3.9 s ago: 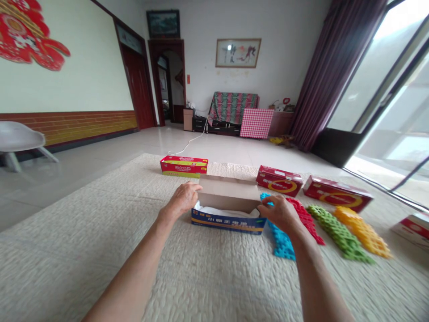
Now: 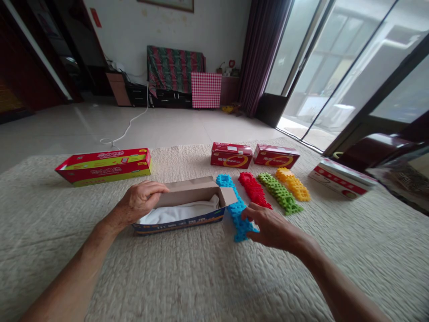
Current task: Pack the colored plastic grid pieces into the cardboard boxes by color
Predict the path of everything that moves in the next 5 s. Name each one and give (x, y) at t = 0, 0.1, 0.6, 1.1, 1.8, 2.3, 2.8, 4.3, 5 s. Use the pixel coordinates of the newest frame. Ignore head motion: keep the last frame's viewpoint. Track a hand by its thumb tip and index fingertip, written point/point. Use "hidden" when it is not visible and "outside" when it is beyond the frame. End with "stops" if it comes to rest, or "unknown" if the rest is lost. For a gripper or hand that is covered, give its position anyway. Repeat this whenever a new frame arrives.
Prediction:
blue triangular grid pieces: (245, 232) (244, 232) (247, 249) stops
blue square piece with large hole: hidden hidden (240, 221) (242, 222) (244, 219) (197, 197) (166, 211) stops
solid blue square piece: hidden hidden hidden hidden hidden (236, 218) (236, 218) (235, 214) (191, 197)
left hand: (159, 193)/(168, 193) (160, 193)/(169, 193) (163, 195)/(169, 192) (161, 194)/(167, 192) (155, 190)/(159, 188) (151, 190)/(159, 187) (152, 190)/(160, 187) (156, 194)/(163, 193) (157, 194)/(163, 193)
right hand: (251, 232)/(243, 223) (252, 230)/(245, 224) (252, 237)/(247, 230) (243, 215)/(240, 214) (246, 212)/(245, 211) (200, 189)/(197, 188) (168, 202)/(168, 203) (233, 218)/(237, 210) (184, 197)/(191, 191)

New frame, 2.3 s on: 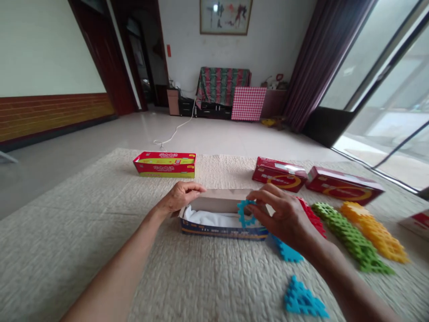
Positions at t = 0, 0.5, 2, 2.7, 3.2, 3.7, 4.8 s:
blue square piece with large hole: (248, 213) (209, 217) (208, 219) stops
solid blue square piece: (290, 251) (290, 251) (284, 245) (238, 211) (226, 221) stops
right hand: (252, 205)/(248, 204) (212, 209)/(211, 210) (280, 248)/(286, 241) (231, 209)/(238, 204) (231, 208)/(233, 219) (260, 200)/(262, 206) (211, 212)/(205, 225)

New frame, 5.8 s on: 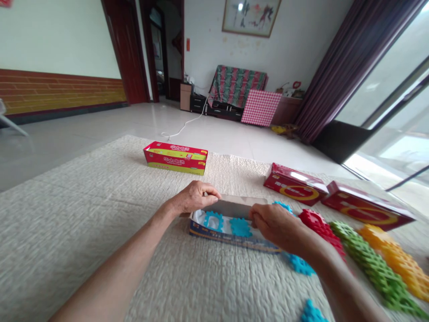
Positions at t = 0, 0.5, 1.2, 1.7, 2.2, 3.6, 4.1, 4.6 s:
right hand: (257, 215)/(255, 226) (258, 218)/(256, 228) (251, 234)/(243, 222) (249, 241)/(241, 229) (249, 237)/(245, 228) (262, 225)/(260, 227) (319, 256)/(314, 255) (311, 276)/(302, 251)

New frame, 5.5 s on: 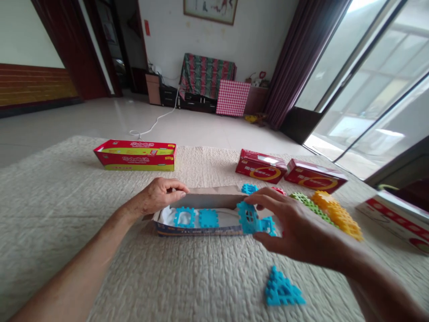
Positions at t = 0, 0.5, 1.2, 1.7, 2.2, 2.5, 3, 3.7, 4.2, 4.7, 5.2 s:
blue square window grid piece: (249, 217) (228, 217) stops
blue square piece with large hole: (266, 227) (266, 227) (266, 227) (275, 225) (191, 203) (176, 216) (172, 219) (180, 216) stops
solid blue square piece: hidden hidden hidden (263, 224) (263, 224) (263, 224) (263, 224) (263, 224) (266, 221) (269, 243) (285, 233)
left hand: (183, 194)/(189, 195) (184, 194)/(190, 195) (184, 194)/(189, 195) (184, 194)/(189, 194) (183, 187)/(190, 185) (185, 188)/(191, 185) (184, 188)/(191, 186) (186, 196)/(190, 196) stops
right hand: (261, 235)/(245, 207) (248, 216)/(238, 201) (280, 216)/(278, 217) (279, 215)/(277, 214) (206, 196)/(204, 196) (191, 204)/(188, 201) (184, 210)/(187, 222) (270, 227)/(264, 215) (271, 224)/(269, 219) (278, 250)/(270, 237) (282, 246)/(276, 222)

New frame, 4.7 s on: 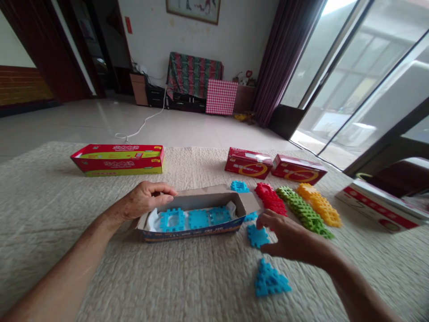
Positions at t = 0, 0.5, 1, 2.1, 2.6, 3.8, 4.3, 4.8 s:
blue cardboard box: (193, 220) (195, 218) (190, 219) (185, 217) stops
solid blue square piece: (257, 236) (268, 226) (201, 207) (187, 215) stops
blue square window grid piece: (251, 216) (251, 216) hidden (250, 213) (249, 229) (222, 201) (214, 210) (214, 210)
left hand: (172, 198)/(177, 197) (172, 198)/(177, 196) (172, 198)/(179, 196) (163, 195)/(168, 194) stops
right hand: (266, 242)/(258, 230) (267, 238)/(261, 216) (210, 217)/(203, 205) (255, 218)/(248, 204) (256, 223)/(251, 218) (225, 208)/(216, 196) (256, 193)/(254, 190) (225, 198)/(229, 206)

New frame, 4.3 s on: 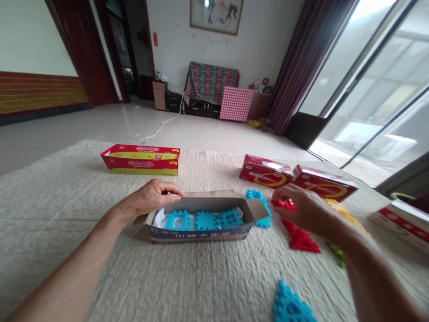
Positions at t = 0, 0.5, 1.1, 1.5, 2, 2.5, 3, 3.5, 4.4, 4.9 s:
blue square grid piece: (263, 219) (263, 219) (263, 219) (263, 219) (263, 219) (261, 220) (261, 220) (223, 209) (202, 221) (202, 221)
right hand: (276, 205)/(273, 202) (243, 207)/(247, 216) (238, 215)/(239, 226) (267, 194)/(264, 194) (266, 225)/(262, 209) (262, 224)/(260, 212) (266, 222)/(263, 211) (230, 219)/(223, 198) (272, 202)/(267, 197) (262, 206)/(260, 204)

